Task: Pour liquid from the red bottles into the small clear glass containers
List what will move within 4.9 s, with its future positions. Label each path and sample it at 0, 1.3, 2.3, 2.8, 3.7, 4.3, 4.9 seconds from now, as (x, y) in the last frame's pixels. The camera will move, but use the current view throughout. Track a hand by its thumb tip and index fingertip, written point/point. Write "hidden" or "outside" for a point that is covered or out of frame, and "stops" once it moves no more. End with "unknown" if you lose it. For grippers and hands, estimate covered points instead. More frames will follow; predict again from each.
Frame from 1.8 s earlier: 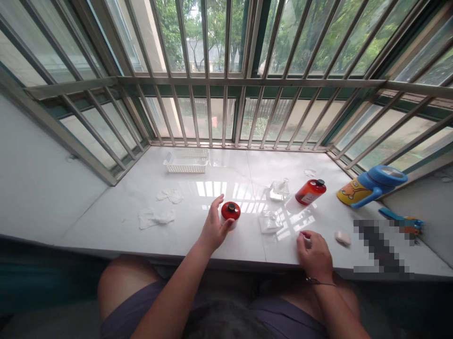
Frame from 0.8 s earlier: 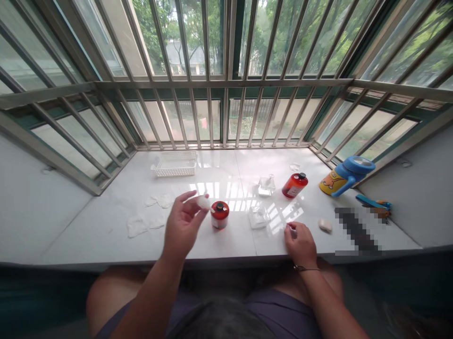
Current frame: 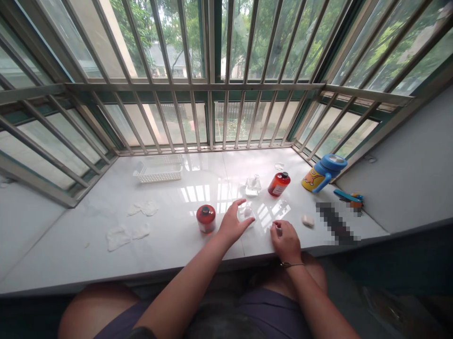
red bottle with black cap: (206, 218) (206, 218) (206, 218) (206, 218) (206, 218) (238, 210) (255, 211)
small clear glass container: (246, 214) (241, 233) (240, 236) (239, 234) (253, 223) (261, 219) (269, 215)
left hand: (253, 219)/(246, 201) (246, 241)/(239, 215) (246, 241)/(239, 215) (244, 239)/(239, 216) (224, 248)/(217, 233) (240, 221)/(233, 206) (225, 233)/(222, 219)
right hand: (274, 226)/(274, 225) (249, 241)/(253, 225) (247, 241)/(253, 226) (241, 231)/(251, 222) (260, 217)/(270, 215) (265, 198)/(270, 187) unknown

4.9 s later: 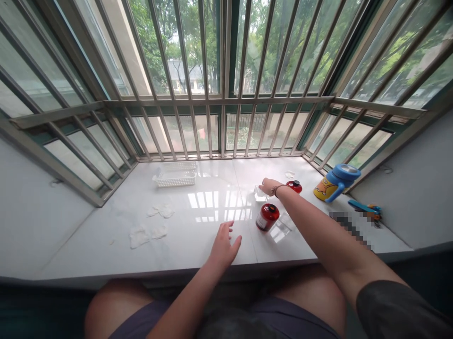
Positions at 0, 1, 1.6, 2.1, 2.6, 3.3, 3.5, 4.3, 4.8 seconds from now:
red bottle with black cap: (268, 218) (268, 218) (265, 216) (258, 193) stops
red bottle with black cap: (294, 187) (274, 192) (224, 196) (224, 196) (224, 196) (220, 200) (216, 227) (225, 246) (212, 255)
small clear glass container: (285, 224) (285, 224) (285, 224) (285, 224) (285, 210) (284, 206) stops
small clear glass container: hidden (199, 204) (190, 210) stops
left hand: (239, 237)/(235, 223) (202, 209)/(196, 199) (189, 206)/(177, 197) (192, 224)/(193, 221) (189, 232)/(186, 225) (206, 247)/(214, 245) (217, 249)/(208, 226) (232, 254)/(223, 226) (222, 267)/(210, 228)

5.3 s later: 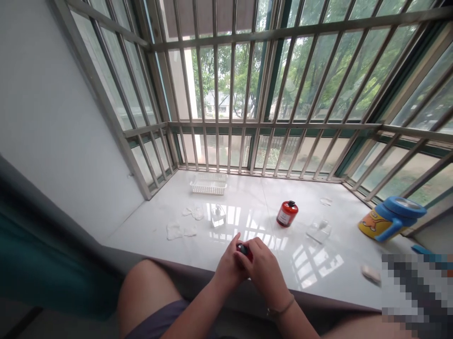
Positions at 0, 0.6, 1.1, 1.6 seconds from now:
right hand: (241, 252)/(241, 249) (242, 249)/(241, 245) (254, 253)/(247, 254) (255, 249)/(248, 255)

